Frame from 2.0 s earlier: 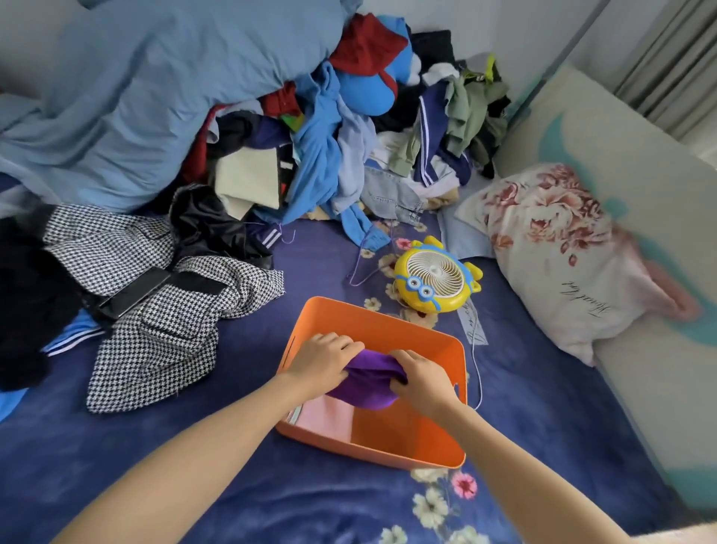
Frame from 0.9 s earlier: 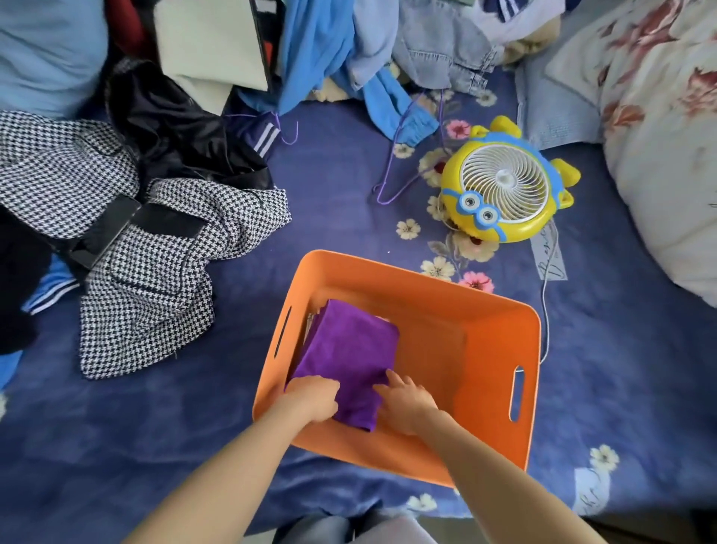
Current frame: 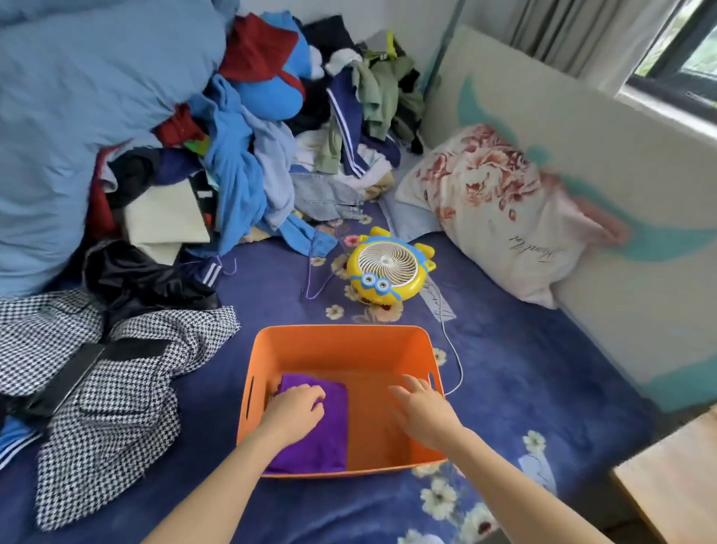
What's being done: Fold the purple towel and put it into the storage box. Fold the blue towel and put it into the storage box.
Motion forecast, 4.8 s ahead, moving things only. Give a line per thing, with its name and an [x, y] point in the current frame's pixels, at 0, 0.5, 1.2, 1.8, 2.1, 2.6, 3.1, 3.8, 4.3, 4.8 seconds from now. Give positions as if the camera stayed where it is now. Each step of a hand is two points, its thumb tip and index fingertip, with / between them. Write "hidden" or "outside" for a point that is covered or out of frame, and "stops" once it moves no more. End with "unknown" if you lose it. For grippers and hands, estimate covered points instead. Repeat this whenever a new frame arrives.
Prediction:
left hand: [321, 396]/[326, 388] [428, 389]/[430, 378] outside outside outside unknown
right hand: [394, 401]/[387, 380] [522, 430]/[514, 394] outside unknown

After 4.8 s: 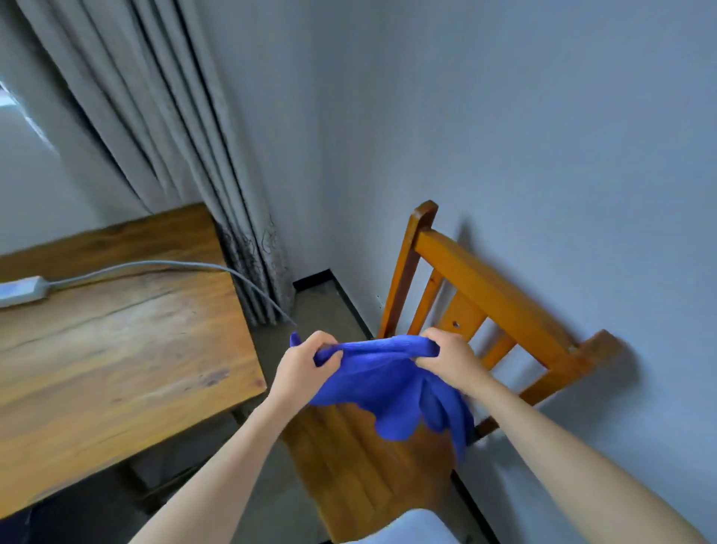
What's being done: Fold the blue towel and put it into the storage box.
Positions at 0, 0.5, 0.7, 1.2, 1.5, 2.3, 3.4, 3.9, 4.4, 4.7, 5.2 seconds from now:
blue towel: [387, 384] [351, 354] [354, 365] [337, 429] [338, 404] [363, 426] [346, 400] [325, 378] [327, 274] [385, 336] [418, 487]
left hand: [337, 351]/[337, 347] [305, 343]/[315, 309] [318, 325]/[312, 294] [340, 330]/[330, 309] [300, 320]/[287, 304] [355, 391]/[340, 370] [257, 362]/[263, 340] [220, 317]/[229, 315] [142, 199]/[159, 185] [220, 356]/[250, 348] outside
right hand: [413, 357]/[418, 354] [418, 279]/[421, 284] [409, 315]/[418, 302] [326, 405]/[344, 376] [364, 381]/[362, 381] [354, 367]/[358, 380] [417, 332]/[412, 335] [411, 292]/[401, 303] [447, 126]/[435, 122] [497, 229]/[482, 224] [499, 439]/[502, 444]

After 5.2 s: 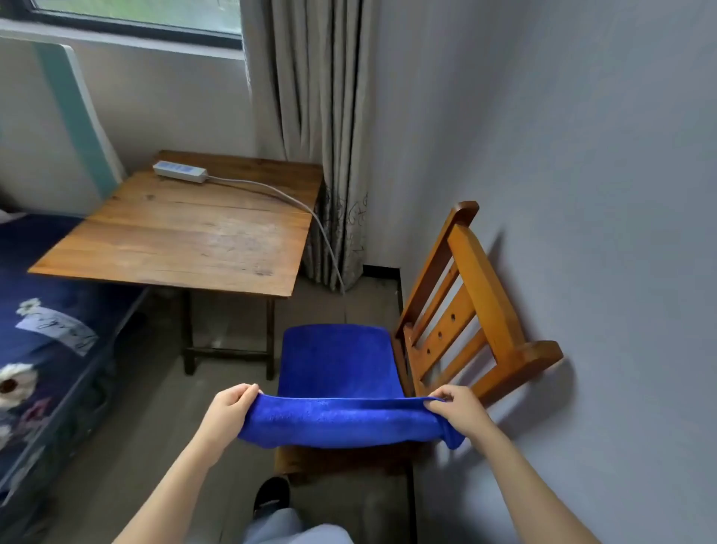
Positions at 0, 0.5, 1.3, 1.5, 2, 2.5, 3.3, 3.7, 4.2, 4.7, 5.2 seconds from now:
blue towel: [342, 393] [333, 400] [330, 377] [333, 374] [336, 367] [337, 379] [336, 383] stops
left hand: [255, 387]/[265, 405] [267, 410]/[267, 419] [272, 356]/[275, 354] [278, 348]/[279, 346] [282, 326]/[286, 327] [283, 331]/[277, 330] [278, 433]/[277, 429] [260, 439]/[258, 435] [270, 442]/[270, 441] [267, 439]/[261, 439] [262, 443]/[260, 441]
right hand: [423, 400]/[423, 404] [409, 414]/[408, 420] [395, 347]/[395, 345] [394, 345]/[392, 343] [385, 330]/[384, 330] [378, 329]/[381, 322] [392, 421]/[401, 412] [408, 427]/[413, 426] [386, 378]/[402, 376] [391, 357]/[401, 357] [384, 446]/[385, 446]

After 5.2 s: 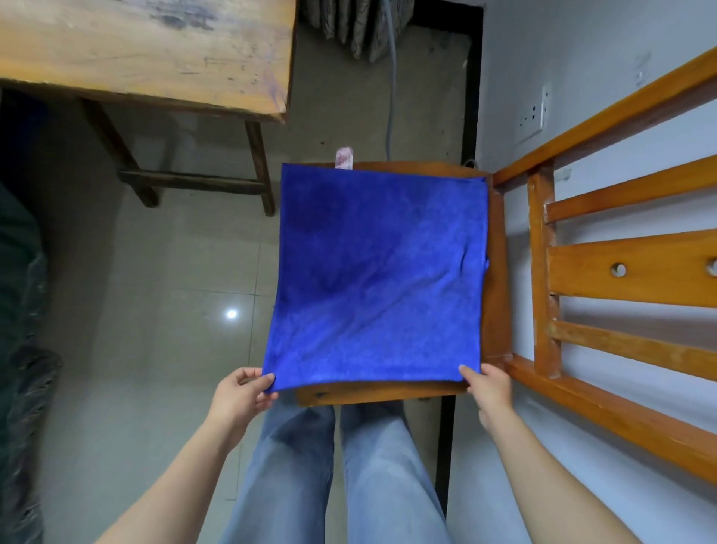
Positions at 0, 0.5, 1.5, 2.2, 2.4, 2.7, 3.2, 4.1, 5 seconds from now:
blue towel: [381, 276] [383, 280] [381, 247] [378, 241] [379, 240] [378, 240] [395, 260] [344, 263] [344, 261]
left hand: [272, 376]/[268, 374] [242, 353]/[249, 350] [249, 220]/[254, 216] [307, 305]/[301, 264] [297, 287]/[275, 254] [293, 279]/[280, 257] [325, 338]/[327, 308] [284, 269]/[300, 269] [321, 312]/[329, 288]
right hand: [461, 370]/[461, 371] [535, 362]/[547, 353] [503, 232]/[497, 231] [451, 256]/[452, 247] [478, 256]/[498, 240] [458, 272]/[471, 267] [490, 265]/[496, 268] [311, 303]/[319, 277] [387, 299]/[372, 295]

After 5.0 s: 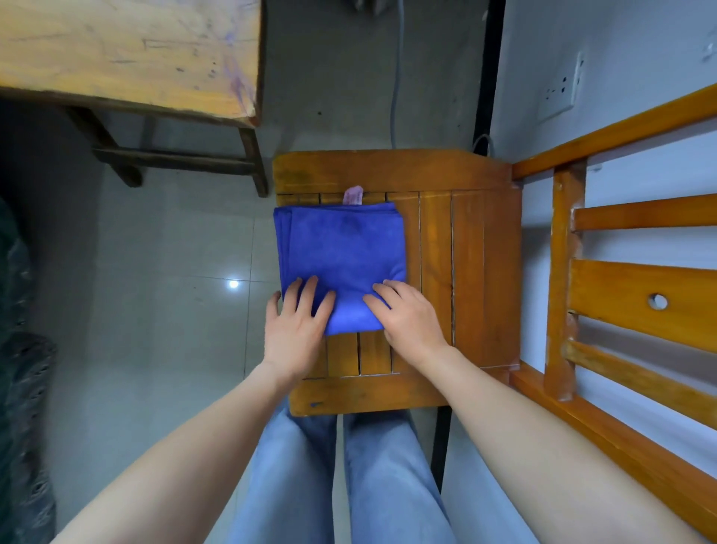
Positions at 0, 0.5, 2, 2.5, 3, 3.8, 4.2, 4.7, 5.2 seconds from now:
blue towel: [341, 265] [397, 301] hidden hidden hidden hidden outside outside outside
left hand: [315, 320]/[324, 293] [345, 336]/[362, 310] unknown
right hand: [387, 309]/[371, 302] [456, 317]/[427, 305] unknown

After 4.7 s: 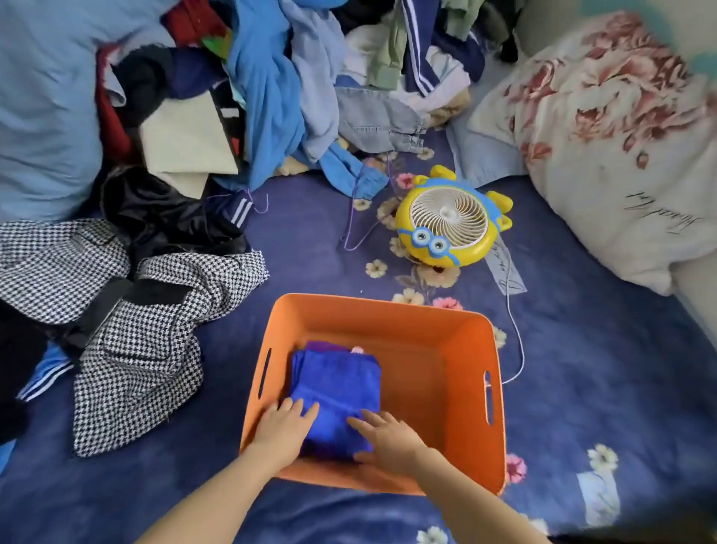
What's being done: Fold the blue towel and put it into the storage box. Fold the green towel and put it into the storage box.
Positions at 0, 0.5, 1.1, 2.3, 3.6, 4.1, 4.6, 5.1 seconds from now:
left hand: [293, 435]/[314, 399] [309, 440]/[306, 429] [308, 340]/[315, 311] outside unknown
right hand: [356, 453]/[350, 410] [360, 438]/[356, 413] [418, 363]/[407, 312] outside unknown

